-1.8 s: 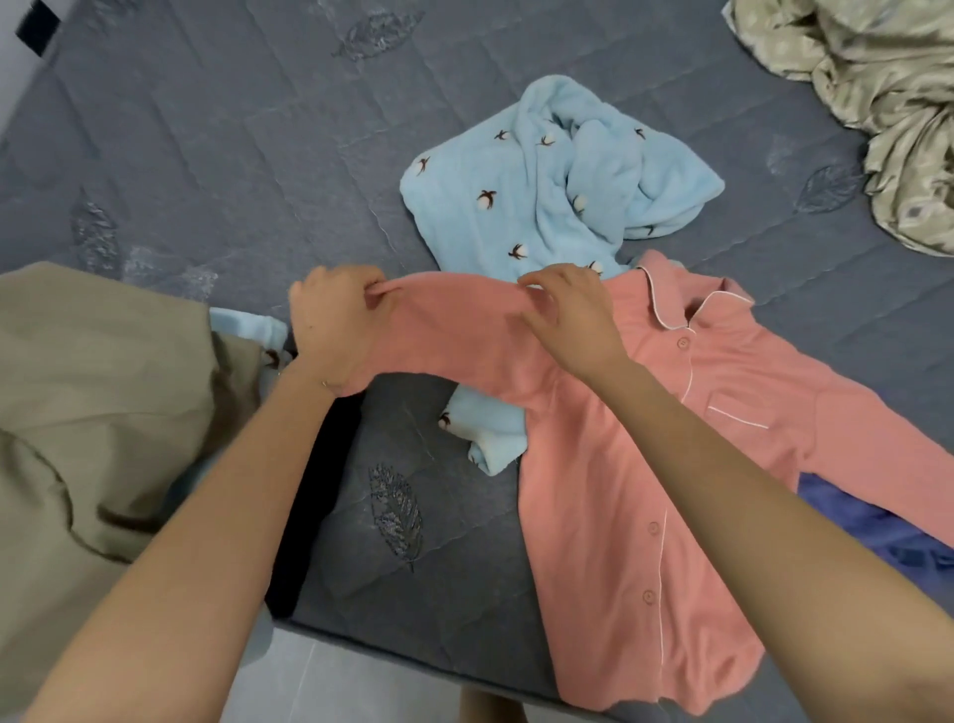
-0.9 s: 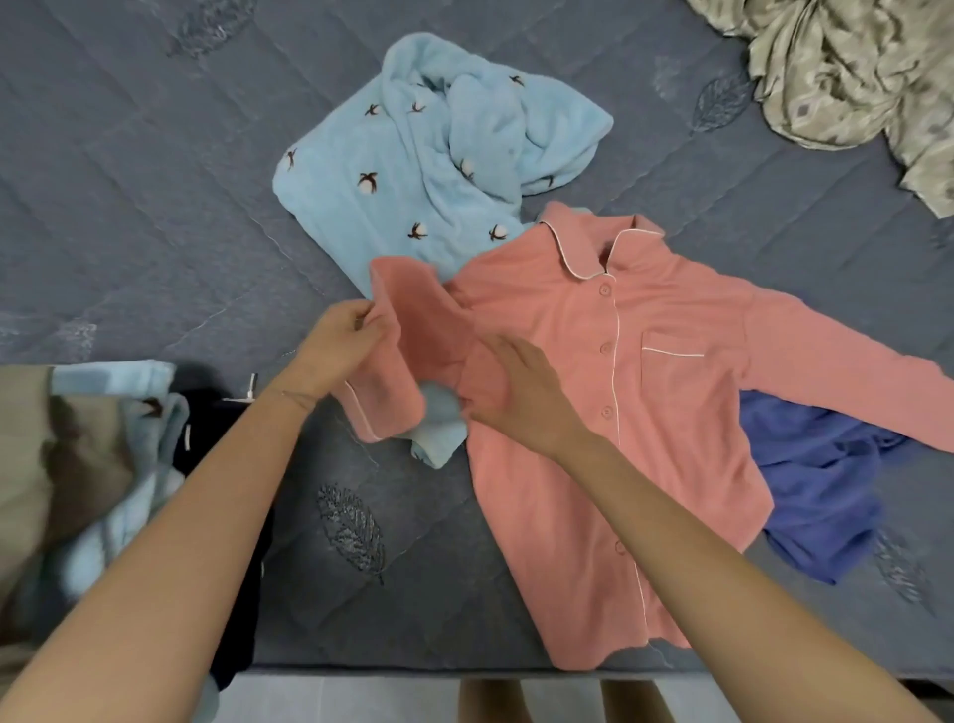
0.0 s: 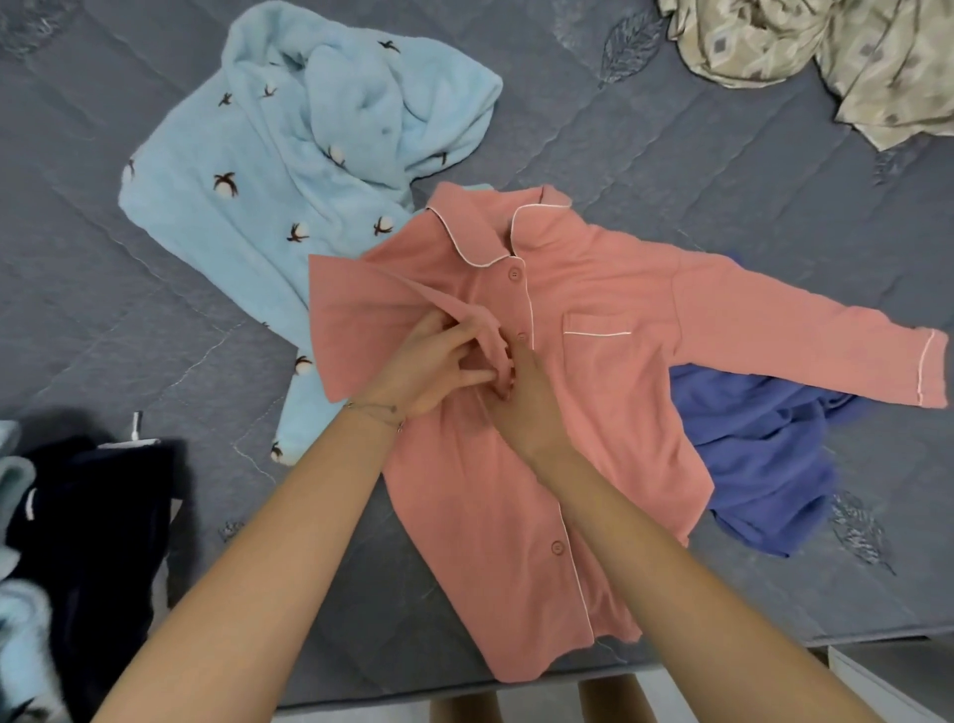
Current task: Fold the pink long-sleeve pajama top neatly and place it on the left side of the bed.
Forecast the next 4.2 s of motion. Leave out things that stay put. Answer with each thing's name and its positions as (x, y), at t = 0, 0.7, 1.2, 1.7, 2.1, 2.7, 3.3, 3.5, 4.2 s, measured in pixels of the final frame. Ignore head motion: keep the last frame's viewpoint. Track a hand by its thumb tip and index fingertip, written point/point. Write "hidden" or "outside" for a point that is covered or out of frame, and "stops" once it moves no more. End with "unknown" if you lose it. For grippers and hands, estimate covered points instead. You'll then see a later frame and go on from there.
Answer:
pink long-sleeve pajama top: (544, 410) (555, 392) (575, 373) (608, 377) (654, 376) (590, 378) (522, 394) (514, 393) (520, 404)
left hand: (479, 323)/(486, 316) (521, 334)/(524, 293) (663, 331)/(657, 282) (783, 352)/(786, 307) (805, 365)/(818, 333) (842, 270)/(854, 294) (454, 260)/(449, 257) (386, 292)/(378, 316) (465, 526)/(415, 504)
right hand: (475, 385)/(491, 334) (624, 272)/(633, 279) (705, 325)/(727, 287) (853, 357)/(888, 329) (897, 371)/(937, 354) (839, 308)/(861, 264) (612, 349)/(640, 300) (599, 365)/(629, 316) (629, 527)/(666, 474)

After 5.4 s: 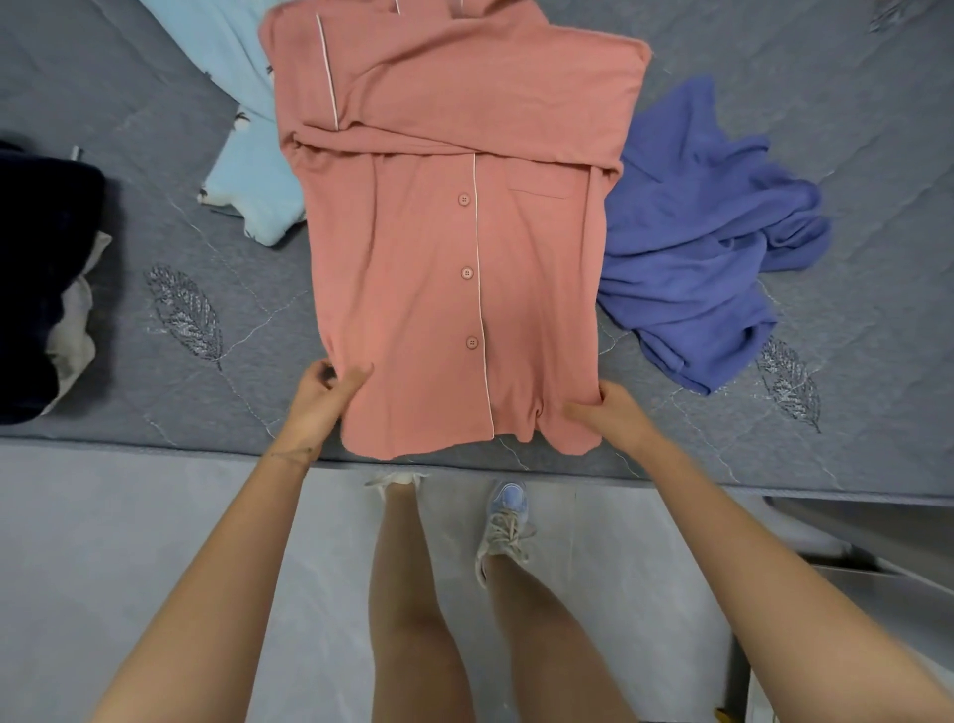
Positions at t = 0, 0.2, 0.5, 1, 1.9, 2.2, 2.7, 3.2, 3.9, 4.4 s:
pink long-sleeve pajama top: (459, 224) (459, 225) (454, 212) (430, 69) (442, 41) (444, 44) outside (372, 5) (352, 21) (350, 178)
left hand: (368, 368)/(357, 362) (373, 421)/(367, 409) (349, 376)/(351, 364) (323, 28)/(325, 51) (402, 33)/outside (461, 118)/(464, 72) (451, 28)/(455, 22) outside (294, 54)/(282, 39) (324, 126)/(323, 118)
right hand: (561, 407)/(564, 392) (558, 414)/(564, 406) (528, 360)/(527, 356) (561, 67)/(565, 80) (581, 33)/(614, 32) (586, 94)/(624, 111) outside (410, 29)/(411, 16) (401, 66)/(427, 63) (335, 252)/(345, 268)

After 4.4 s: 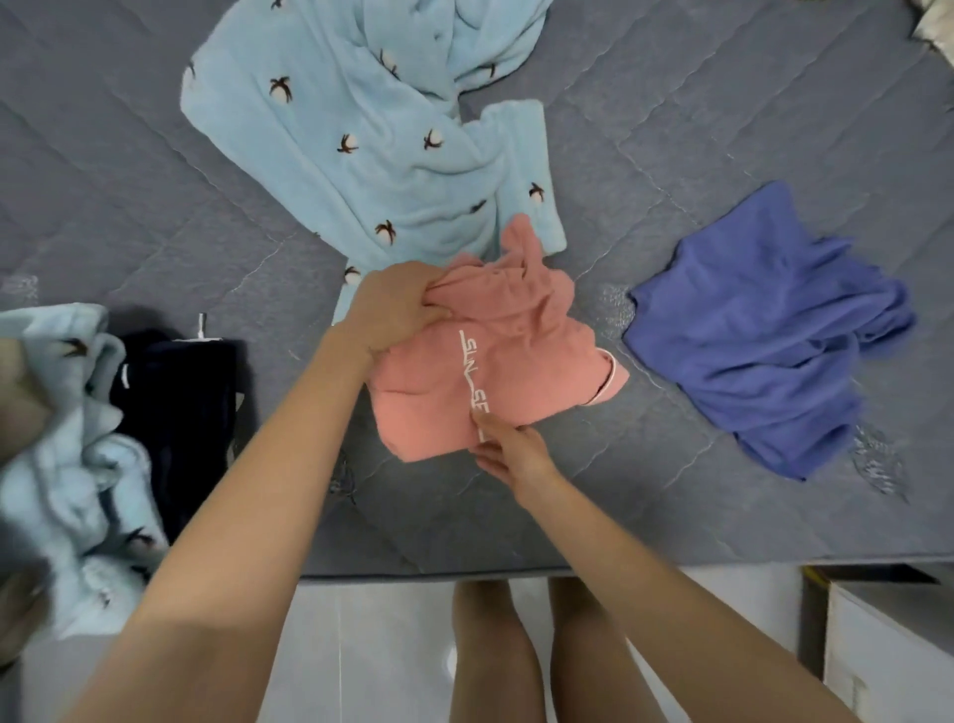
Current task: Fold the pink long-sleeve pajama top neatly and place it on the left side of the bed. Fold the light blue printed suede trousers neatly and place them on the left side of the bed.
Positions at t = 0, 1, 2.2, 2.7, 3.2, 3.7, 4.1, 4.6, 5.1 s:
pink long-sleeve pajama top: (484, 350) (471, 401) outside (11, 436) outside outside stops
left hand: (458, 307)/(449, 289) (378, 444)/(379, 447) unknown
right hand: (472, 414)/(479, 423) (520, 427)/(552, 394) unknown

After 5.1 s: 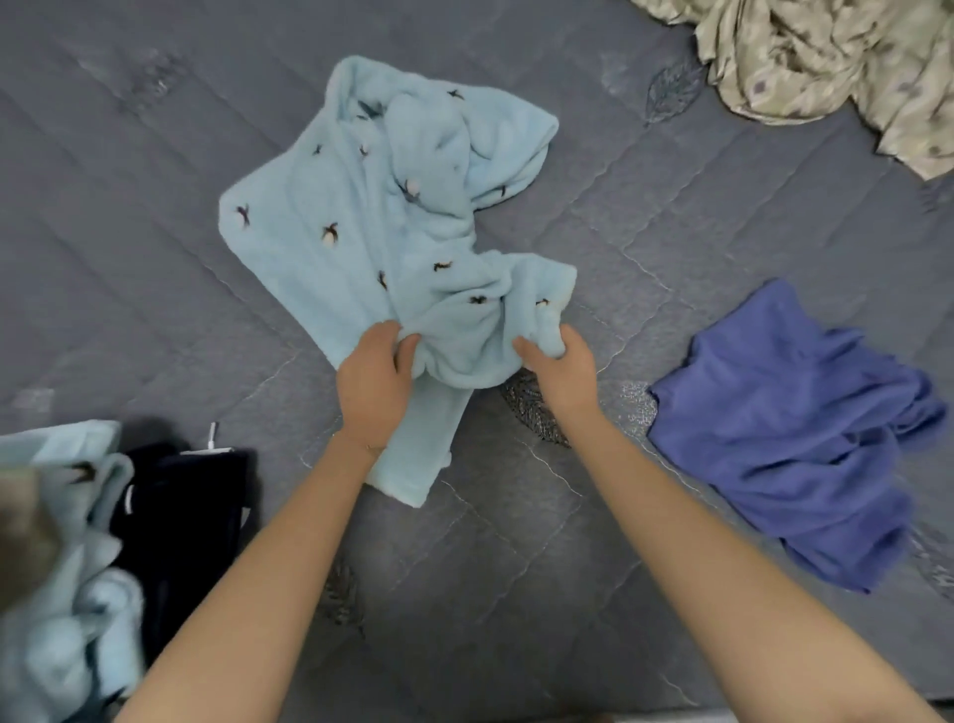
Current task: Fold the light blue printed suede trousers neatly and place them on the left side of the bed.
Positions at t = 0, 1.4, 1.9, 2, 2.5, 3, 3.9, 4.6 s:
light blue printed trousers: (402, 246) (451, 346) (451, 346) (445, 349) (443, 386) hidden hidden hidden
left hand: (408, 333)/(400, 358) (440, 448)/(421, 412) (361, 349)/(316, 328) (349, 336)/(314, 327) (341, 330)/(352, 332) unknown
right hand: (518, 337)/(529, 343) (554, 414)/(603, 363) (497, 330)/(543, 302) (491, 315)/(556, 295) (491, 381)/(512, 389) (518, 576)/(606, 444) unknown

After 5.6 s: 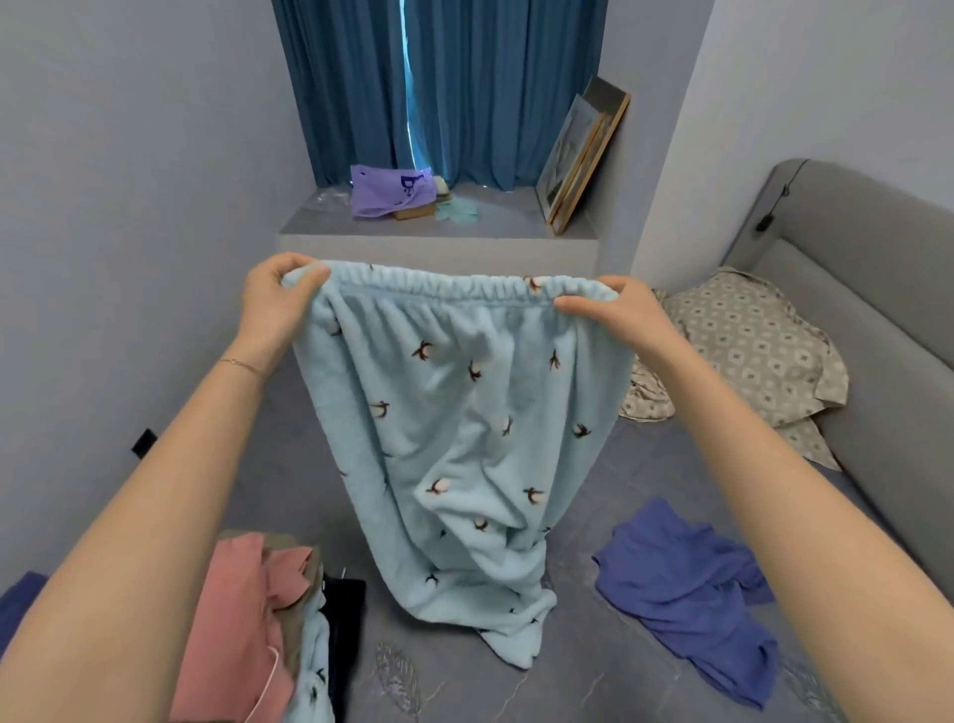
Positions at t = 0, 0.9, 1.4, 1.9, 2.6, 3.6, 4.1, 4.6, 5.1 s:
light blue printed trousers: (462, 432) (477, 482) (491, 491) (503, 503) (499, 499) (505, 466) (528, 504) (679, 539) (655, 566)
left hand: (324, 267)/(326, 276) (458, 380)/(448, 394) (454, 386)/(441, 398) (478, 423)/(468, 430) (466, 412)/(469, 405) (455, 422)/(464, 429) (523, 411)/(507, 429) (701, 487)/(680, 493) (696, 521)/(686, 508)
right hand: (552, 298)/(575, 307) (490, 365)/(487, 380) (510, 384)/(519, 415) (532, 397)/(539, 413) (516, 413)/(509, 422) (519, 365)/(510, 364) (612, 420)/(600, 420) (763, 502)/(757, 521) (756, 540)/(783, 530)

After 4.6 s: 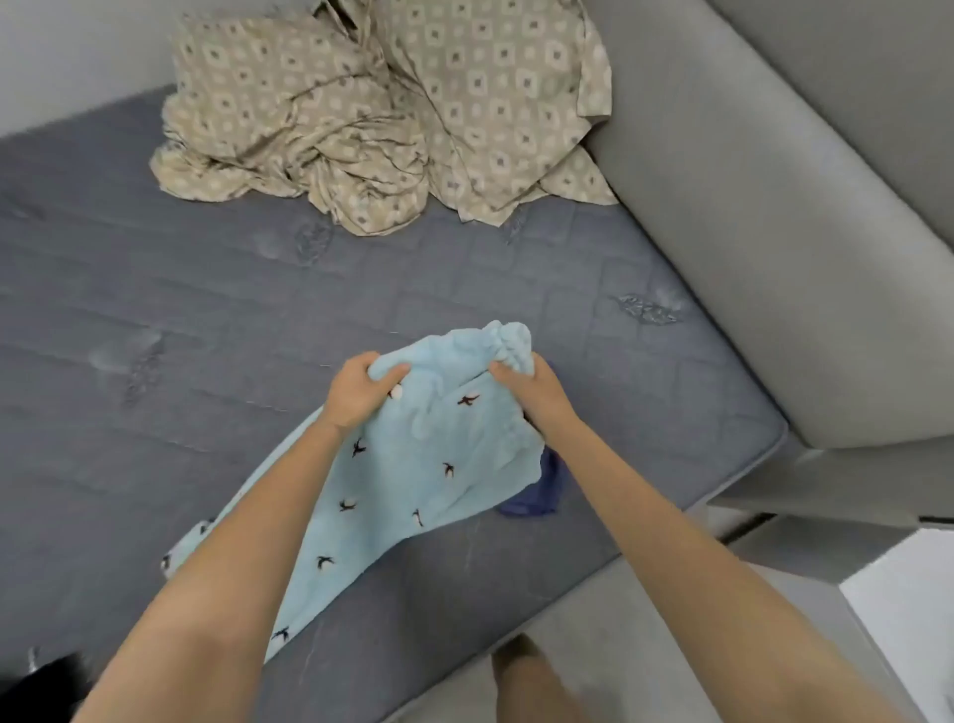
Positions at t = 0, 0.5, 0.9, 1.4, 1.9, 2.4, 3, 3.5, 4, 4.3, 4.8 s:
light blue printed trousers: (395, 462) (422, 445) (374, 466) (354, 484) (351, 485) (406, 461) (433, 461) (410, 478) (355, 490) (367, 481) (371, 479)
left hand: (413, 365)/(388, 386) (459, 363)/(447, 349) (332, 455)/(314, 432) (220, 598)/(210, 576) (238, 559)/(246, 563) (406, 486)/(410, 496) (304, 584)/(285, 561) (209, 614)/(234, 558) (160, 556)/(163, 540) (122, 557)/(144, 561) (207, 601)/(191, 586)
right hand: (488, 362)/(493, 379) (526, 357)/(554, 328) (394, 434)/(400, 390) (248, 597)/(244, 549) (271, 539)/(270, 534) (415, 480)/(430, 489) (370, 518)/(360, 484) (318, 567)/(321, 553) (282, 485)/(293, 489) (272, 508)/(280, 503) (225, 564)/(247, 535)

